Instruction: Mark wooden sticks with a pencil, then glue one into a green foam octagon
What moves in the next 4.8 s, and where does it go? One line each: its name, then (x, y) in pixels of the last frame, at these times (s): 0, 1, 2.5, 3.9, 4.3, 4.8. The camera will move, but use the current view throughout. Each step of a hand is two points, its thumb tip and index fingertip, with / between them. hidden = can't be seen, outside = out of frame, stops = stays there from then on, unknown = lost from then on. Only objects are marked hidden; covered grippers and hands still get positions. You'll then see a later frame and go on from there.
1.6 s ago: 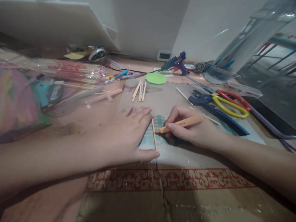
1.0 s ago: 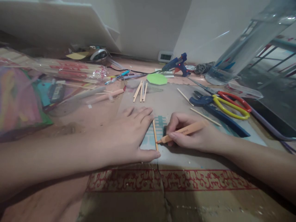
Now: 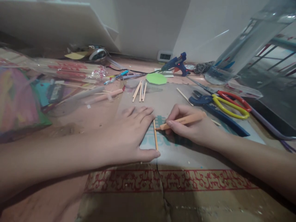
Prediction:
orange marker pen: (182, 121) (182, 120) (184, 123) (190, 130) (189, 136) (191, 132)
right hand: (163, 126)/(171, 127) (161, 123)/(171, 124) (163, 126)/(174, 127) (169, 136)/(165, 135) (168, 140)/(165, 140) (170, 137)/(163, 133)

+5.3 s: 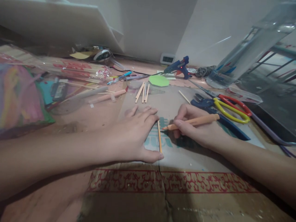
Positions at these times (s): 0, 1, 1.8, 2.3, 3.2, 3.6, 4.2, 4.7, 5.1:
orange marker pen: (191, 123) (186, 122) (183, 116) (183, 117) (183, 117) (183, 117) (183, 117) (184, 117) (185, 116)
right hand: (169, 122)/(179, 126) (166, 123)/(175, 125) (166, 115)/(173, 118) (166, 116)/(173, 119) (164, 117)/(173, 120) (163, 118)/(173, 120) (164, 118)/(172, 120) (165, 118)/(173, 122) (167, 115)/(174, 120)

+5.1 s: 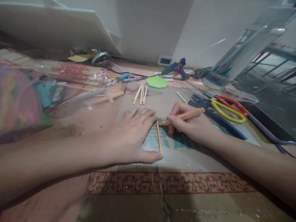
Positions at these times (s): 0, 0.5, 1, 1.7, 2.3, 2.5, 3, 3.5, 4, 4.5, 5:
orange marker pen: (182, 117) (182, 119) (192, 129) (187, 141) (184, 116) (179, 115) (179, 116) (180, 118) (180, 117) (179, 116) (178, 115)
left hand: (160, 157)/(157, 120) (161, 156)/(158, 119) (157, 155)/(154, 121) (159, 155)/(155, 121) (159, 155)/(155, 119) (159, 155)/(155, 119) (159, 155)/(156, 118) (159, 155)/(156, 118) (159, 155)/(155, 118) (160, 153)/(154, 134) (160, 153)/(152, 138)
right hand: (164, 116)/(172, 121) (165, 120)/(172, 123) (171, 133)/(165, 133) (168, 145)/(164, 144) (167, 113)/(175, 116) (164, 114)/(173, 116) (163, 115)/(173, 118) (164, 118)/(173, 120) (165, 117)/(174, 120) (165, 115)/(172, 118) (164, 113)/(171, 116)

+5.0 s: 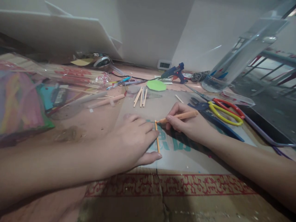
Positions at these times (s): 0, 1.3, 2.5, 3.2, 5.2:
orange marker pen: (177, 117) (177, 116) (177, 117) (176, 117) outside
right hand: (163, 115)/(170, 118) (164, 114)/(171, 117) (164, 116)/(171, 120) (163, 117)/(170, 119) (268, 48)/(261, 65)

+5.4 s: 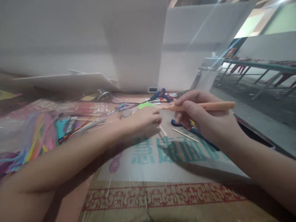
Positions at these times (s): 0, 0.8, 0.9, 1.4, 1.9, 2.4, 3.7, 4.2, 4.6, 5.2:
orange marker pen: (199, 107) (163, 141) (162, 141) (165, 133) (163, 133) (164, 132) (163, 132) (161, 132) (161, 133) (162, 136)
short wooden stick: (163, 130) (138, 154) (137, 153) (142, 151) stops
left hand: (159, 126)/(160, 127) (151, 171)/(149, 142) (151, 170)/(150, 141) (153, 170)/(147, 137) (153, 170)/(147, 134) (154, 170)/(144, 136) (153, 171)/(148, 137) stops
right hand: (178, 101)/(175, 107) (150, 146)/(150, 150) (151, 143)/(149, 146) (154, 129)/(159, 132) (153, 131)/(158, 134) (153, 129)/(156, 133) (151, 130)/(156, 135) (149, 131)/(154, 135) (150, 133)/(155, 138) (150, 137)/(156, 142)

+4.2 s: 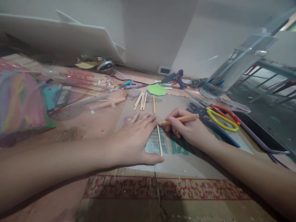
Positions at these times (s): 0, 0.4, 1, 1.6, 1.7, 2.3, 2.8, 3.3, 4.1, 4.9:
orange marker pen: (179, 120) (180, 122) (180, 126) (181, 127) (182, 129) (183, 133) (184, 136) (183, 133) (184, 137) (184, 141)
right hand: (165, 117)/(169, 123) (165, 120)/(171, 127) (166, 125)/(171, 131) (166, 126)/(172, 132) (166, 128)/(173, 134) (167, 134)/(174, 139) (167, 139)/(174, 143) (165, 132)/(173, 138) (166, 141)/(174, 144) (165, 146)/(173, 148)

